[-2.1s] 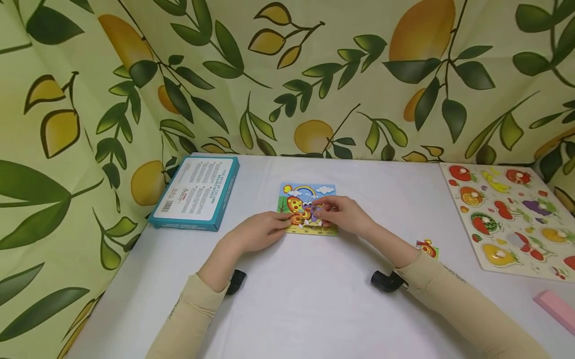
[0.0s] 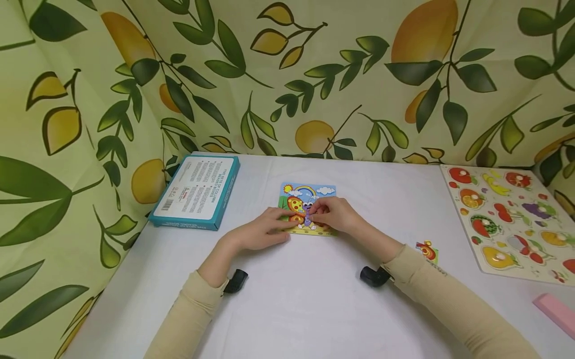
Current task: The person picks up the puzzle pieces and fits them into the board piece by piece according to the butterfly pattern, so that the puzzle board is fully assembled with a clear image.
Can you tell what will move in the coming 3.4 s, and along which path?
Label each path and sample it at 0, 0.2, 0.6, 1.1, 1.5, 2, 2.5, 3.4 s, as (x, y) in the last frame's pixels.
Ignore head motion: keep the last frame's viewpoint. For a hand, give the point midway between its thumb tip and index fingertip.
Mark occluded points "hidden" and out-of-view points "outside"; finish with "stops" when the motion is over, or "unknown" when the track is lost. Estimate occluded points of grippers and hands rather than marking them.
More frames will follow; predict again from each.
red-orange wing puzzle piece: (428, 251) (428, 251) (428, 251) (427, 251) (423, 250) (328, 218) (322, 220) (321, 221)
left hand: (298, 231) (300, 231) (306, 232) (307, 230) (307, 232) stops
right hand: (313, 219) (313, 219) (321, 224) (427, 248) (429, 253) (339, 216) (333, 219) (333, 220)

